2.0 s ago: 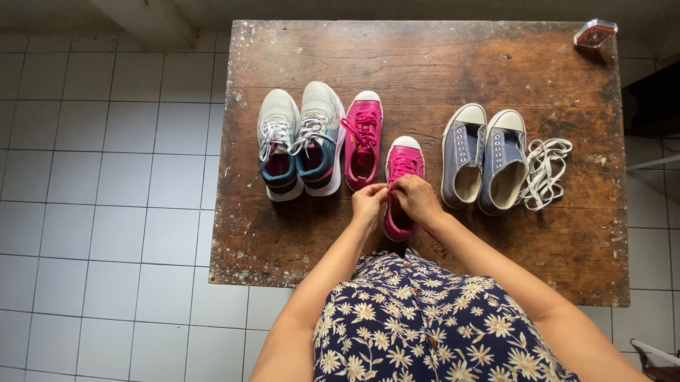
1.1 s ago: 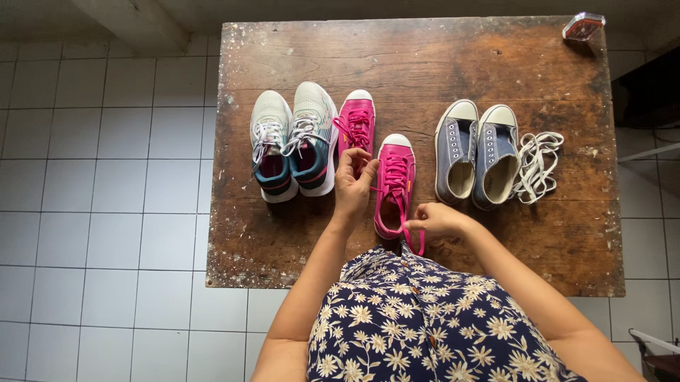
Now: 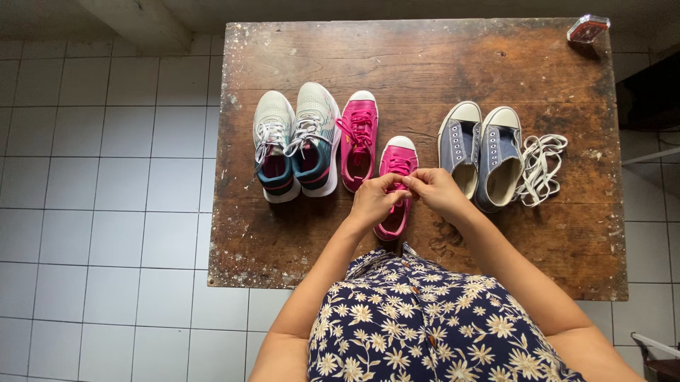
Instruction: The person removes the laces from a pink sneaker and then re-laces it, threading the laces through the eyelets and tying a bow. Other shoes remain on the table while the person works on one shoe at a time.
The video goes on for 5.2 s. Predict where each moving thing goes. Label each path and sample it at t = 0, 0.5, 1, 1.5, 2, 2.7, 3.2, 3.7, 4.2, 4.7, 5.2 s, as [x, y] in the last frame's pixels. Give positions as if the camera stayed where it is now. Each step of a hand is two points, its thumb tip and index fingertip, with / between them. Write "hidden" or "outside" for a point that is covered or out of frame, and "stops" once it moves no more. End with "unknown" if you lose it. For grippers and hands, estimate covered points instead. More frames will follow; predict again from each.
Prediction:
left hand: [409, 191]/[408, 180] [398, 194]/[396, 191] [407, 196]/[404, 194] [412, 199]/[407, 191] [409, 168]/[402, 151] [396, 187]/[403, 185] [413, 186]/[415, 181] [400, 193]/[406, 190] [396, 188]/[401, 180] [370, 189]/[370, 206] [391, 202]/[384, 198]
right hand: [405, 178]/[402, 187] [406, 201]/[411, 196] [414, 200]/[413, 199] [415, 195]/[415, 196] [478, 140]/[473, 142] [402, 168]/[395, 170] [414, 141]/[398, 137] [416, 159]/[420, 148] [405, 181]/[402, 183] [423, 187]/[420, 173] [408, 201]/[410, 182]

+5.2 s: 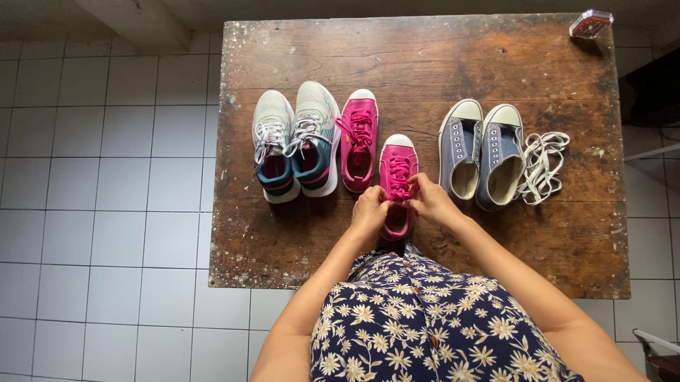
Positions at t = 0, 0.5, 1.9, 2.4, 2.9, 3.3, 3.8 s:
left hand: [390, 203]/[383, 199] [379, 199]/[380, 200] [404, 190]/[406, 189] [399, 183]/[395, 185] [400, 190]/[400, 186] [403, 196]/[406, 193] [388, 193]/[380, 185]
right hand: [408, 202]/[409, 183] [421, 196]/[421, 195] [409, 185]/[404, 180] [406, 188]/[409, 187] [404, 183]/[396, 179] [404, 182]/[399, 185] [408, 189]/[422, 178]

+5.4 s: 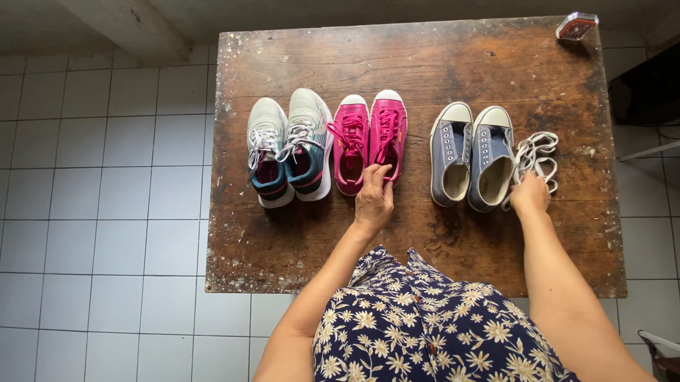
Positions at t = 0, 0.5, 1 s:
blue canvas sneaker: [450, 153] [446, 156] [431, 184]
white shoelace: [534, 167] [569, 158] hidden
left hand: [390, 183]/[388, 165] [432, 215]/[454, 196] [415, 234]/[421, 228]
right hand: [512, 184]/[523, 178] [597, 127]/[594, 131] unknown

